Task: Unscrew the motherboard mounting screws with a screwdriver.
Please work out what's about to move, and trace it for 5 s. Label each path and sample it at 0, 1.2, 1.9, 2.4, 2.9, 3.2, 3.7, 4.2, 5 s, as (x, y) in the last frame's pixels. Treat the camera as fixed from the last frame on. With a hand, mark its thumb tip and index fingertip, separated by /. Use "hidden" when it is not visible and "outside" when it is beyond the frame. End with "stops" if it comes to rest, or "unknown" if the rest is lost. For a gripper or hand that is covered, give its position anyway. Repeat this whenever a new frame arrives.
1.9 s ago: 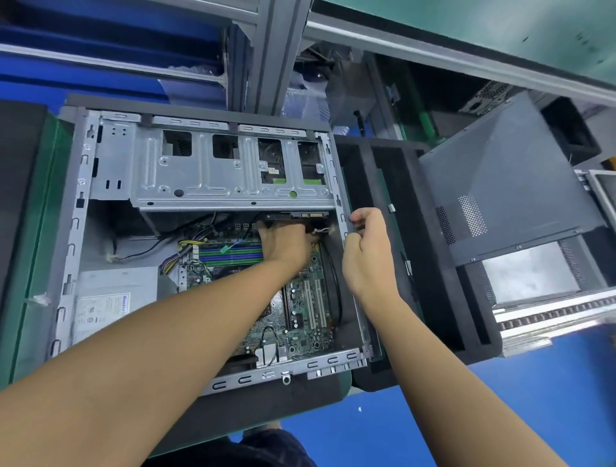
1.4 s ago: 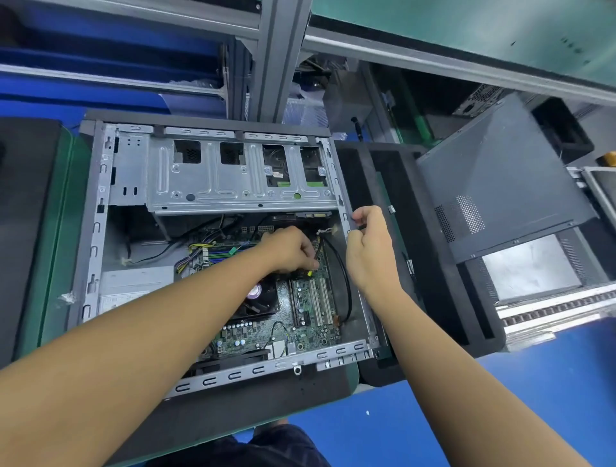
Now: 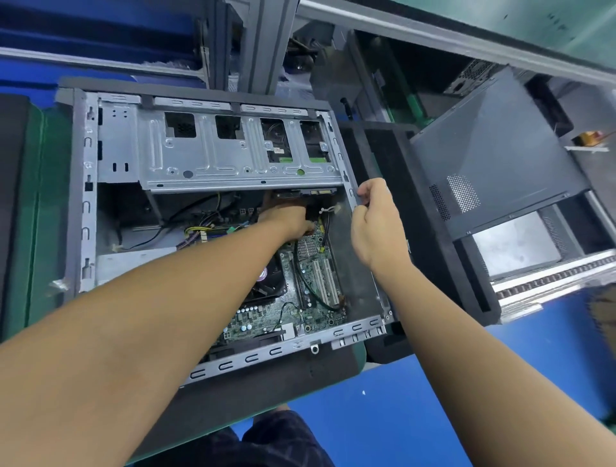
thick black cable: (302, 276) (330, 262) (304, 271) (302, 282) (324, 293) (331, 245) (332, 244) (335, 241) (336, 241)
left hand: (315, 224)/(296, 228) (303, 214)/(302, 221) (323, 213)/(289, 211) (299, 236)/(288, 243) (335, 266)/(324, 265) (339, 303)/(344, 287) (344, 306)/(343, 281) (343, 301)/(340, 293) (342, 299)/(342, 288)
right hand: (364, 210)/(357, 195) (356, 221)/(349, 213) (355, 219)/(350, 211) (355, 220)/(349, 212) (363, 217)/(351, 210) (363, 218)/(349, 210) (359, 218)/(349, 210) stops

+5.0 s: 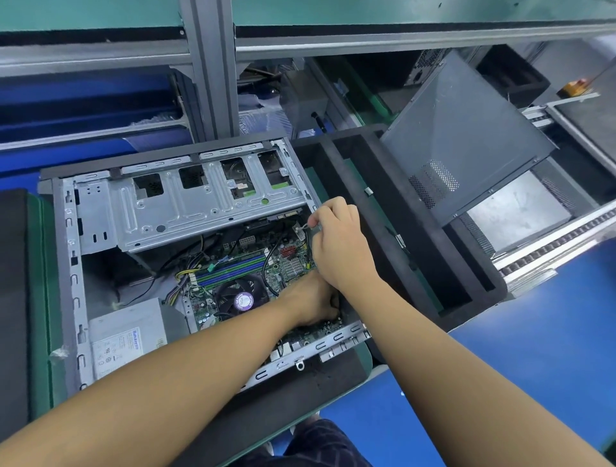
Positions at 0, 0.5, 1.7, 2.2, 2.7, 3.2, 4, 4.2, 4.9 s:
thick black cable: (312, 256) (307, 282) hidden hidden hidden hidden hidden hidden hidden
yellow and black power wire bundle: (183, 278) (183, 278) (191, 298) (184, 287) (182, 281) (181, 278) (176, 286) (180, 289) (173, 274)
left hand: (334, 309)/(332, 298) (326, 282)/(322, 292) (204, 292)/(209, 275) (197, 265)/(182, 252) (184, 298)/(186, 270) (183, 285)/(168, 279) (175, 270)/(173, 264) (197, 261)/(185, 263) (311, 217)/(317, 226)
right hand: (325, 233)/(316, 226) (325, 232)/(314, 226) (331, 233)/(314, 228) (323, 245)/(307, 236) (296, 270)/(282, 266) (302, 273)/(291, 270) (304, 275)/(293, 277) (302, 276)/(292, 275) (334, 246)/(319, 246)

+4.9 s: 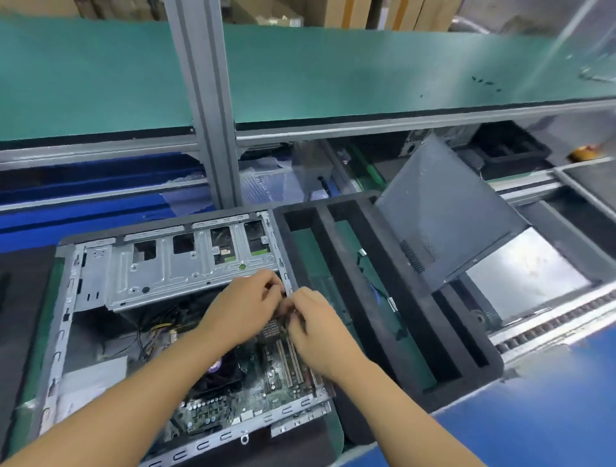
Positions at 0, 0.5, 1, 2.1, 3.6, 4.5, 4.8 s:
yellow and black screwdriver: hidden hidden hidden outside (249, 364) (268, 379) (268, 379)
left hand: (276, 286)/(281, 295) (287, 317)/(304, 320) (199, 348)/(216, 343) (63, 457)/outside (225, 380)/(240, 365) (226, 373)/(241, 391) (226, 373)/(243, 388)
right hand: (295, 315)/(281, 314) (344, 334)/(325, 329) (302, 309)/(288, 314) (77, 423)/(27, 442) (242, 363)/(243, 359) (260, 376)/(265, 368) (262, 378)/(265, 370)

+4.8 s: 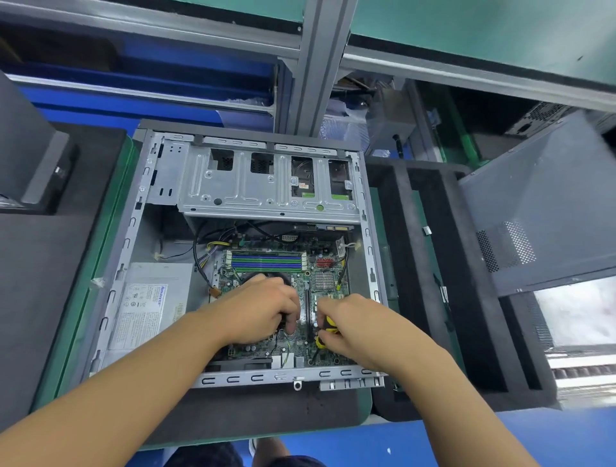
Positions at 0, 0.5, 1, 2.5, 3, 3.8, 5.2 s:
left hand: (278, 311)/(292, 331) (276, 311)/(291, 331) (275, 309)/(292, 329) (327, 351)/(323, 337) (329, 357)/(322, 332) (328, 352)/(331, 335) (327, 358)/(323, 342)
right hand: (319, 330)/(322, 322) (319, 330)/(322, 324) (320, 329)/(322, 322) (314, 328)/(328, 319) (315, 328)/(332, 319) (325, 330)/(332, 323) (322, 348)/(317, 334)

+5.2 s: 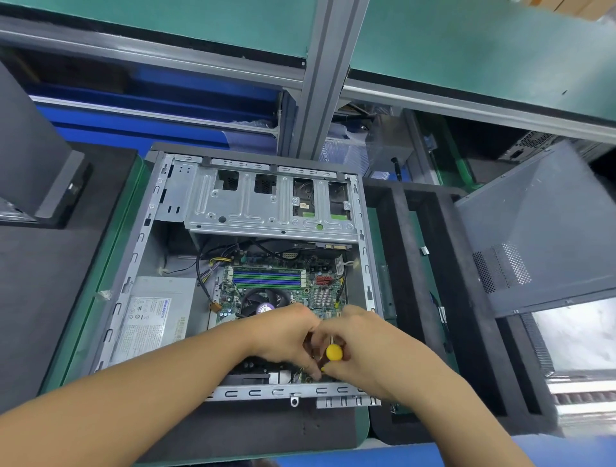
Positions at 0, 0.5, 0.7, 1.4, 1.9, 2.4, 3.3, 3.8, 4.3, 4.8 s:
left hand: (324, 376)/(321, 359) (324, 373)/(320, 358) (325, 377)/(320, 352) (323, 376)/(324, 357) (327, 374)/(322, 350) (327, 373)/(325, 350) (325, 371)/(327, 352) (324, 371)/(319, 351) (326, 375)/(325, 352) (327, 378)/(331, 352)
right hand: (320, 365)/(314, 350) (328, 363)/(322, 352) (313, 346)/(330, 341) (316, 353)/(332, 346) (315, 343)/(335, 337) (319, 337)/(338, 330) (327, 350)/(331, 338) (319, 336)/(329, 332) (320, 331)/(337, 331) (322, 333)/(343, 334)

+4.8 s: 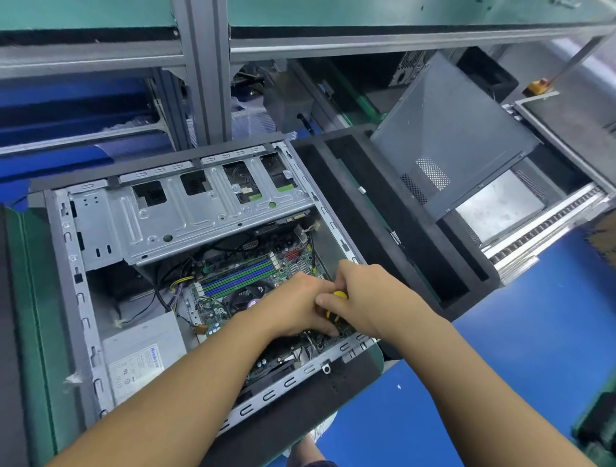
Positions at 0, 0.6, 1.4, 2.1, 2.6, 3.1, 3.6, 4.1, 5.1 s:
yellow and black screwdriver: (335, 306) (334, 307) (335, 307) (334, 307) (334, 309) (332, 310) (342, 300) (353, 266) (482, 217)
left hand: (338, 334)/(332, 311) (333, 333)/(334, 309) (338, 333)/(338, 307) (332, 331)/(334, 309) (334, 333)/(329, 313) (330, 333)/(329, 314) (306, 304)/(319, 291) (326, 319)/(324, 290) (392, 212)/(400, 218)
right hand: (322, 299)/(339, 290) (326, 297)/(336, 290) (321, 292)/(344, 286) (335, 302)/(334, 291) (334, 298)/(328, 293) (335, 302)/(326, 292) (344, 271)/(340, 274) (369, 234)/(362, 241) (474, 206)/(490, 210)

